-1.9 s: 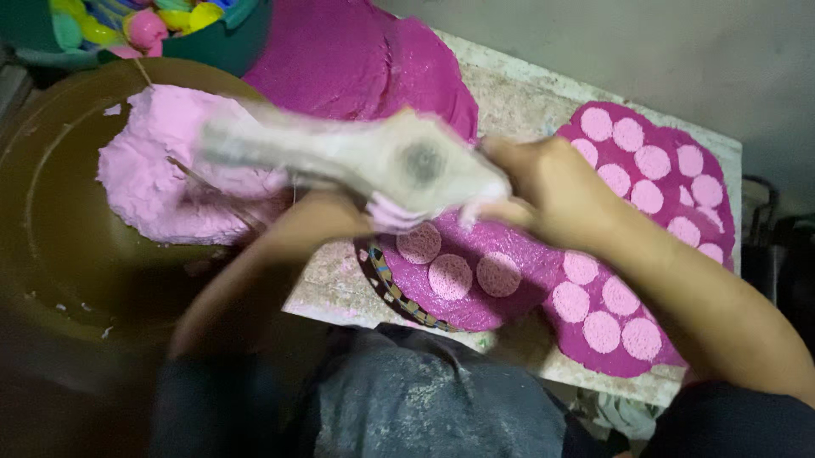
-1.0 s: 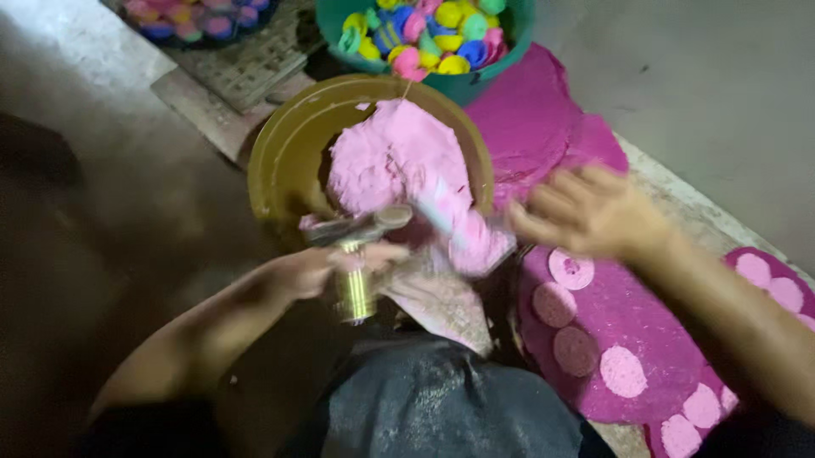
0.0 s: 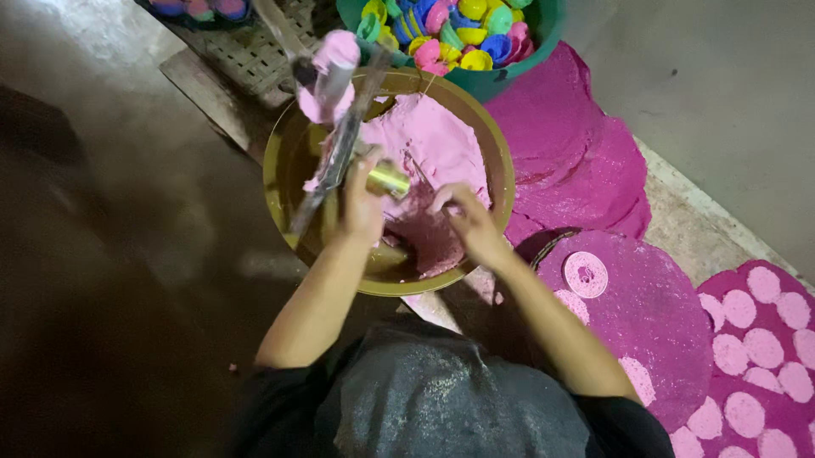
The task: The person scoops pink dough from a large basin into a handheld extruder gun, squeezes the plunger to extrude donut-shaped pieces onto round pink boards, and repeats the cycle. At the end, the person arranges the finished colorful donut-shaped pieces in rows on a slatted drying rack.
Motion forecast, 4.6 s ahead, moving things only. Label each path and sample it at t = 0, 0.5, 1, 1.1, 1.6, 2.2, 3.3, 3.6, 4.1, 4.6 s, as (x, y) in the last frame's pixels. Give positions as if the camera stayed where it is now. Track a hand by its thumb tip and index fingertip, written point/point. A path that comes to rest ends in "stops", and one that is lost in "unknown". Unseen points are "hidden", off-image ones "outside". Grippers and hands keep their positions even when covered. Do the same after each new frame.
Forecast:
wooden dough press with brass barrel: (344, 140) (320, 207) (335, 213) (338, 213) (369, 211) (414, 212) (372, 173) (371, 157) (374, 145) (533, 253)
long dough knife: (425, 181) (435, 178) (477, 214) (473, 232) (476, 242) (499, 215) (454, 158) (413, 221) (429, 215) (433, 220)
left hand: (369, 160)/(375, 154) (351, 217)/(338, 198) (365, 226)/(360, 213) (370, 225)/(365, 211) (396, 213)/(365, 170) (433, 225)/(435, 196) (396, 185)/(393, 170) (397, 164)/(383, 138) (388, 149)/(364, 113) (486, 288)/(519, 273)
right hand: (451, 226)/(434, 211) (460, 223)/(471, 202) (523, 229)/(482, 217) (530, 238)/(498, 239) (544, 250)/(507, 242) (549, 234)/(536, 219) (509, 205)/(495, 177) (459, 241)/(442, 213) (456, 233)/(441, 210) (627, 239)/(617, 166)

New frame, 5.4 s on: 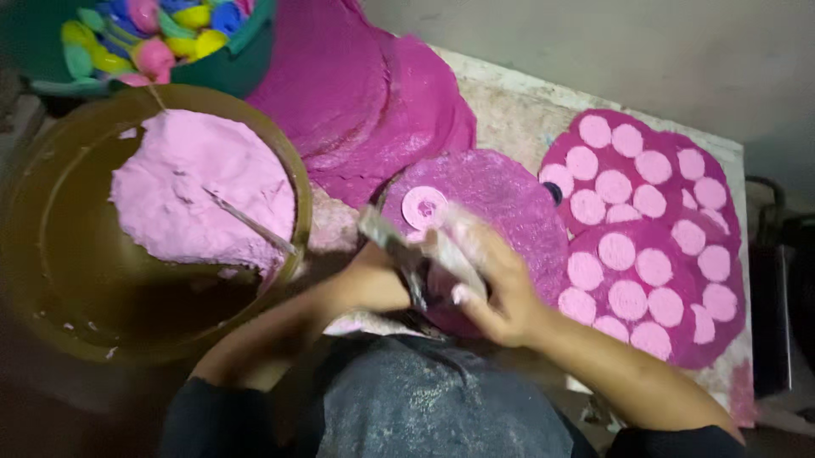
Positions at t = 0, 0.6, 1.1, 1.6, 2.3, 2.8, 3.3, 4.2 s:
wooden dough press with brass barrel: (430, 261) (487, 188) (460, 167) (474, 194) (571, 243) (601, 273) (587, 263) (427, 201)
white ring mold: (425, 207) (425, 207) (425, 207) (425, 207) (425, 207) (440, 279) (418, 232) (416, 225)
left hand: (446, 281)/(448, 262) (393, 97)/(440, 79) (391, 93)/(408, 91) (406, 112)/(422, 126) (401, 289)/(372, 242) (441, 312)/(441, 239) (425, 258)/(407, 190) (332, 136)/(351, 146)
right hand: (465, 289)/(461, 218) (538, 201)/(507, 240) (497, 186)/(491, 230) (514, 228)/(483, 235) (588, 320)/(539, 268) (603, 358)/(554, 296) (595, 342)/(547, 289) (461, 221)/(475, 260)

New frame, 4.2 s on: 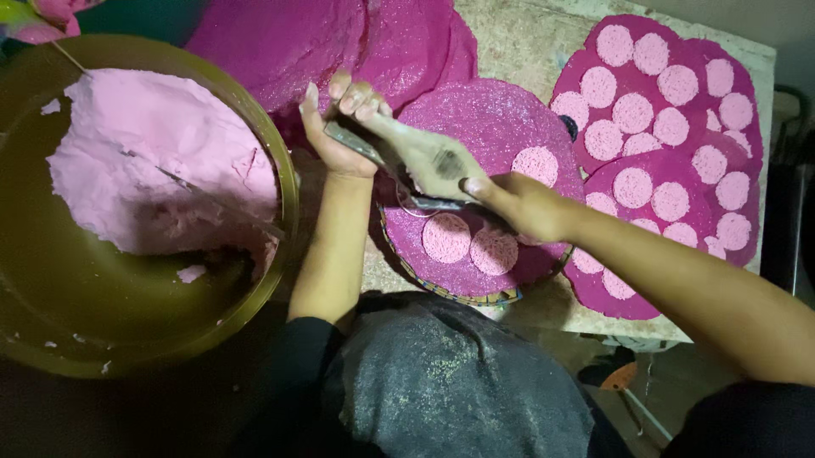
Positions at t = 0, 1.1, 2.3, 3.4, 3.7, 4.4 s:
wooden dough press with brass barrel: (430, 163) (442, 144) (607, 214) (369, 423) (175, 316) (98, 275)
long dough knife: (214, 201) (214, 201) (214, 201) (214, 201) (214, 201) (200, 157)
white ring mold: (418, 196) (418, 196) (447, 187) (469, 186) stops
left hand: (310, 91)/(335, 102) (336, 71)/(358, 87) (434, 218)/(446, 142) (329, 398)/(333, 389) (226, 351)/(246, 339) (141, 268)/(111, 254)
right hand: (472, 184)/(486, 222) (479, 168)/(490, 189) (625, 279)/(580, 249) (448, 453)/(455, 411) (389, 312)/(387, 284) (234, 158)/(237, 148)

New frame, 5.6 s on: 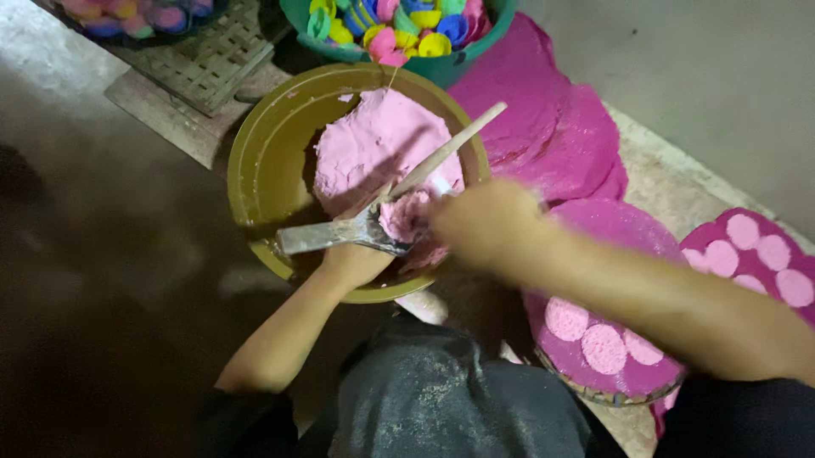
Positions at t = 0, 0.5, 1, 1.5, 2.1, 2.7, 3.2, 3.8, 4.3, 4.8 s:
wooden dough press with brass barrel: (388, 216) (369, 211) (355, 199) (363, 202) (350, 176) (355, 185) (330, 169) (324, 147) (513, 239) (656, 393)
long dough knife: (430, 216) (426, 210) (421, 204) (403, 209) (409, 171) (395, 191) (369, 163) (390, 215) (396, 207) (396, 207)
left hand: (399, 230)/(394, 189) (387, 225)/(379, 176) (377, 216)/(376, 190) (376, 218)/(370, 173) (368, 185)/(349, 141) (370, 194)/(348, 144) (349, 173)/(319, 128) (345, 158)/(320, 124) (468, 286)/(491, 262) (614, 377)/(611, 339)
right hand: (455, 226)/(442, 203) (431, 234)/(423, 215) (468, 215)/(458, 204) (449, 221)/(442, 209) (480, 197)/(472, 181) (435, 210)/(423, 192) (424, 216)/(407, 179) (421, 237)/(403, 211) (580, 195)/(528, 166) (709, 455)/outside

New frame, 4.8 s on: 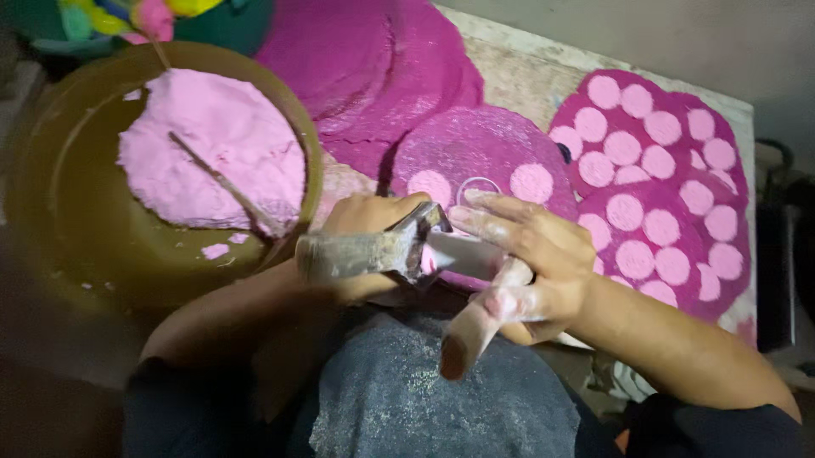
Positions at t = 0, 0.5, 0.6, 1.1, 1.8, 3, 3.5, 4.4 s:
wooden dough press with brass barrel: (439, 261) (531, 215) (581, 219) (541, 220) (542, 167) (522, 156) (499, 163) (529, 176)
left hand: (432, 261)/(428, 227) (499, 203)/(511, 205) (476, 216)/(481, 204) (475, 171)/(501, 165) (453, 101)/(476, 68) (454, 82)/(472, 83) (440, 91)/(455, 93) (473, 143)/(467, 119)
right hand: (471, 299)/(489, 269) (591, 327)/(549, 254) (606, 319)/(572, 252) (607, 268)/(537, 266) (619, 211)/(586, 232) (556, 197)/(555, 231) (532, 202)/(527, 234) (567, 232)/(544, 217)

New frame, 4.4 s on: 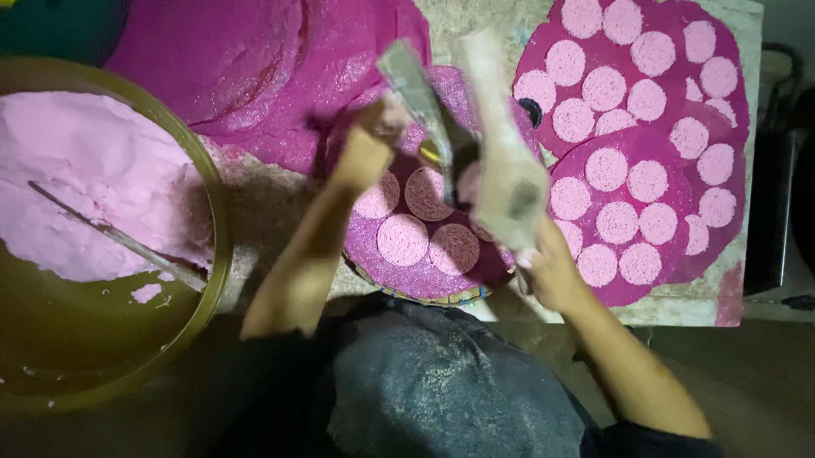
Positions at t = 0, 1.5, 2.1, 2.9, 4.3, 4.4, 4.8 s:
wooden dough press with brass barrel: (484, 172) (569, 201) (550, 222) (384, 199) (398, 183) (401, 176) (435, 186)
white ring mold: (432, 193) (432, 193) (385, 215) (381, 223) stops
left hand: (414, 137)/(406, 100) (368, 228)/(350, 194) (393, 256)/(392, 237) (239, 135)/(277, 151) (282, 107)/(309, 126) (280, 102)/(310, 123) (369, 219)/(362, 152)
right hand: (527, 247)/(506, 212) (564, 293)/(556, 226) (546, 303)/(531, 247) (431, 224)/(453, 238) (439, 205)/(451, 208) (438, 201)/(449, 198) (487, 248)/(466, 231)

